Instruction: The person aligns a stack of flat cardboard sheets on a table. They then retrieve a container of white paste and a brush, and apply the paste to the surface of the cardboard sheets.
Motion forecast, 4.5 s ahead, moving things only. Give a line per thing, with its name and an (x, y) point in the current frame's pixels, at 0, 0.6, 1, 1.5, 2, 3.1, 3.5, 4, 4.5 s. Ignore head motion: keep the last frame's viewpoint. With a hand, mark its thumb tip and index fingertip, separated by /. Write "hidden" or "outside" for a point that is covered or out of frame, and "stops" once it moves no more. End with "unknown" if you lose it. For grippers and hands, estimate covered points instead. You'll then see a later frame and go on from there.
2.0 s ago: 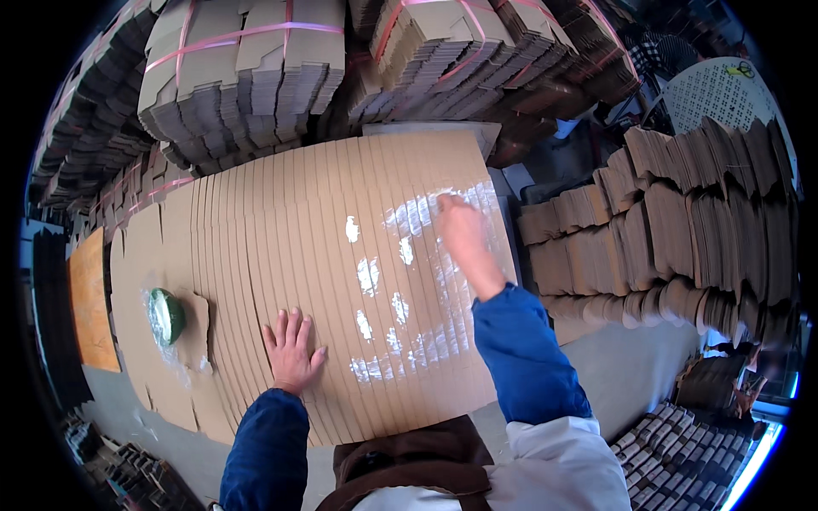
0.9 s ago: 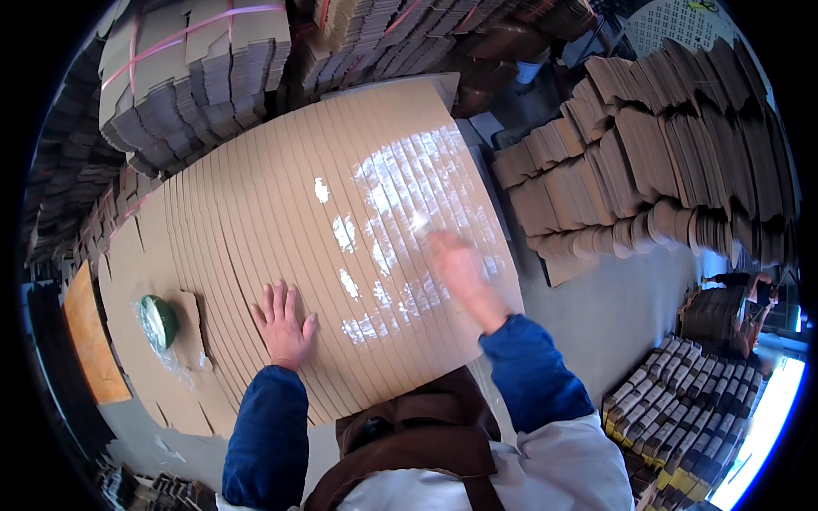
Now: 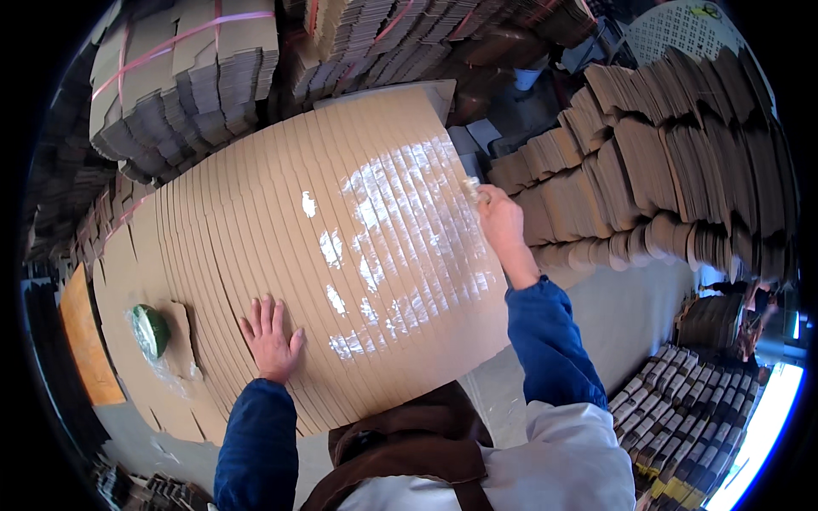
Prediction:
small paste brush: (473, 189) (472, 166) (482, 231) (495, 260) (521, 269) (524, 282) (474, 299) (495, 289) (502, 290)
right hand: (481, 200)/(480, 191) (474, 166)/(474, 163) (495, 229)/(494, 224) (508, 263)/(510, 257) (532, 282)/(530, 272) (522, 302)/(516, 293) (490, 323)/(482, 316) (491, 316)/(484, 306) (494, 315)/(489, 305)

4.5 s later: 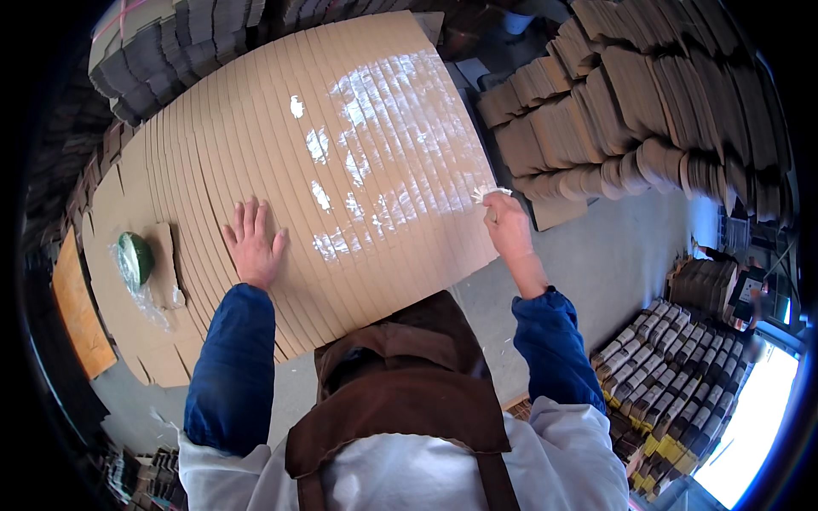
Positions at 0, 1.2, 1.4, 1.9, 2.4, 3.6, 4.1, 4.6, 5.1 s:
small paste brush: (491, 194) (448, 213) (460, 207) (457, 167) (429, 144) (336, 142) (342, 162) (425, 179) (321, 225)
right hand: (484, 221)/(479, 210) (458, 240)/(449, 228) (461, 238)/(451, 225) (464, 199)/(455, 187) (457, 157)/(453, 145) (361, 158)/(350, 147) (351, 179)/(344, 170) (421, 188)/(425, 180) (330, 247)/(326, 235)

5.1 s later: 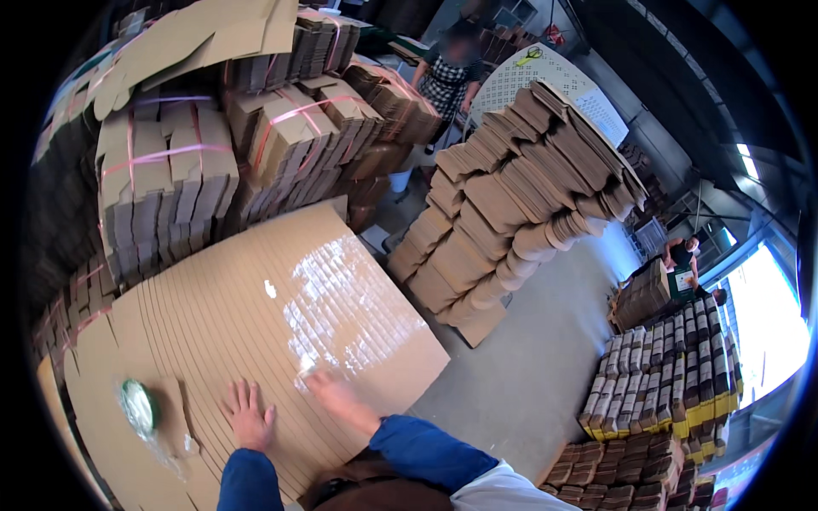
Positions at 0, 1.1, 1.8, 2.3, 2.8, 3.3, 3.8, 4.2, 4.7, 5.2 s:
small paste brush: (305, 373) (317, 365) (330, 383) (348, 371) (381, 355) (397, 339) (310, 326) (268, 291) (273, 274) (331, 252)
right hand: (317, 389)/(311, 380) (339, 374)/(333, 370) (349, 391)/(343, 385) (367, 399)/(353, 390) (397, 383)/(384, 375) (403, 360)/(395, 352) (328, 346)/(314, 339) (280, 308)/(274, 302) (277, 282)/(272, 276) (328, 252)/(329, 250)

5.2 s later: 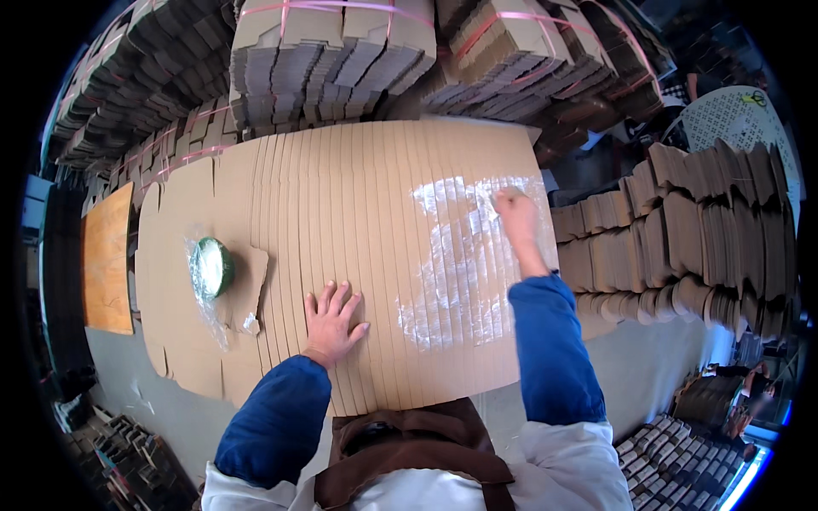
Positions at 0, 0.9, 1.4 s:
small paste brush: (502, 194) (432, 184) (504, 177)
left hand: (364, 326)/(357, 296) (391, 269)/(389, 235) (387, 273)/(385, 237)
right hand: (500, 194)/(501, 191) (422, 186)/(426, 185) (497, 183)/(498, 176)

